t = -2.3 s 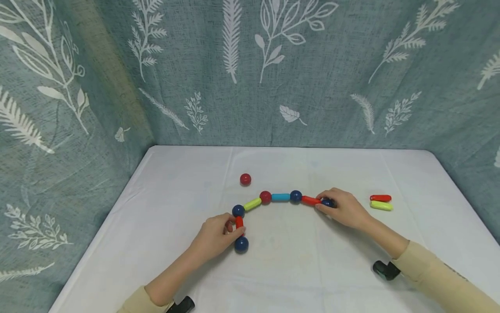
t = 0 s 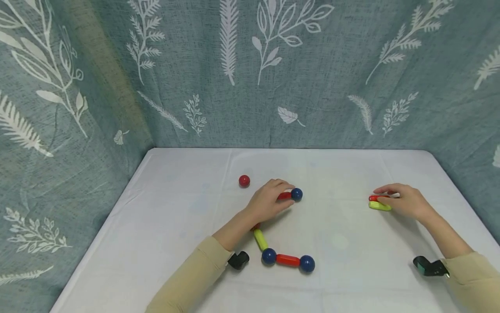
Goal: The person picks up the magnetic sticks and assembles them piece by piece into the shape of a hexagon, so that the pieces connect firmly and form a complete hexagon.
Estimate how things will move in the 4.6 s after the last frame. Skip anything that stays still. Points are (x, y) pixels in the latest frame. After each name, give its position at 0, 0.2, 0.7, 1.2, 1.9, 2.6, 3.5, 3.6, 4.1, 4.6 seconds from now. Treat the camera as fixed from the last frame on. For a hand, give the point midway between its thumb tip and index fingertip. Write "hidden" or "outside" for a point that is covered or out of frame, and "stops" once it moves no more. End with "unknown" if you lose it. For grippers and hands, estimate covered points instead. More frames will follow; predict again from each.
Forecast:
chain of magnetic sticks and balls: (255, 227) (255, 226) (255, 226) (254, 228) (250, 240) (245, 253) (241, 261) stops
red magnetic stick: (379, 198) (378, 196) (353, 193) (315, 198) (303, 201) (288, 202) (278, 204) stops
red magnetic ball: (245, 181) (245, 181) (245, 181) (245, 181) (245, 181) (245, 181) (245, 181) (245, 181) (252, 179) (295, 194)
left hand: (283, 194) (284, 192) (285, 193) (284, 193) (277, 197) (266, 198) (262, 203) stops
right hand: (361, 193) (360, 194) (333, 193) (298, 198) (287, 200) (278, 202) (244, 177) (238, 176) (240, 179) (282, 191)

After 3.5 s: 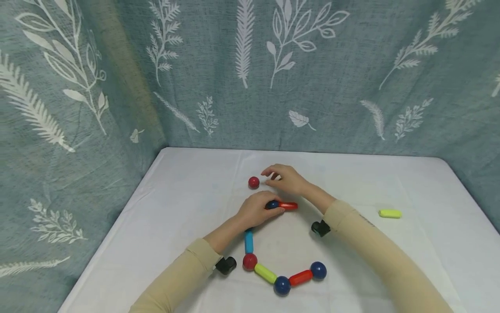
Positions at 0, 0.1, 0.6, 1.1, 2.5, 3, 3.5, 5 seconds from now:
chain of magnetic sticks and balls: (250, 262) (250, 262) (250, 262) (251, 262) (251, 261) (252, 262) (252, 262) (257, 223)
red magnetic stick: (288, 206) (288, 206) (288, 205) (288, 206) (291, 203) (292, 203) (292, 204) (313, 198)
red magnetic ball: (254, 183) (254, 183) (262, 181) (305, 197) (304, 205) (304, 205) (304, 206) (328, 204)
yellow-green magnetic stick: (390, 213) (390, 213) (390, 213) (390, 213) (390, 213) (387, 212) (331, 213) (334, 220)
left hand: (272, 205) (272, 205) (272, 205) (273, 204) (291, 203) (291, 203) (291, 203) (302, 260)
right hand: (254, 178) (248, 177) (250, 181) (291, 194) (318, 202) (365, 211) (316, 211) (313, 203)

